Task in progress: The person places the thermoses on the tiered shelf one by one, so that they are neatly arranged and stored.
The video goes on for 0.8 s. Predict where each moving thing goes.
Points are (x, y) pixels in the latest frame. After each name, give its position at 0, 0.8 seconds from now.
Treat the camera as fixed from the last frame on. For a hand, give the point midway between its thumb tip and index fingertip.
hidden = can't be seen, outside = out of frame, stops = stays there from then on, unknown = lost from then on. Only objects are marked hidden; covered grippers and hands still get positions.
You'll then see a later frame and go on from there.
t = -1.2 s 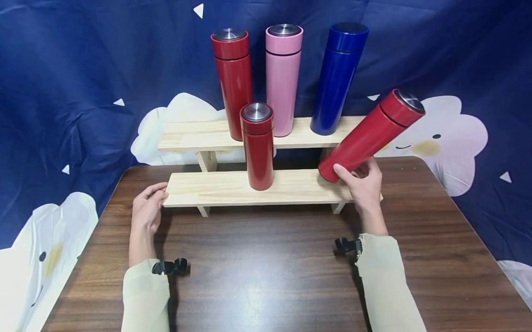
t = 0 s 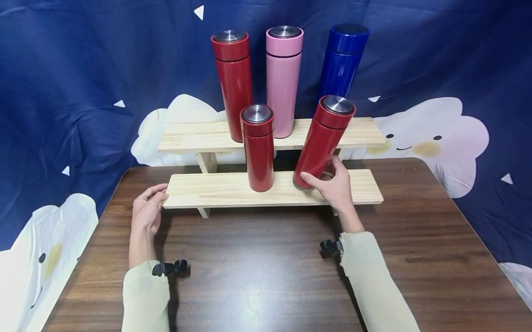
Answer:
red thermos with steel lid: (322, 143) (307, 144)

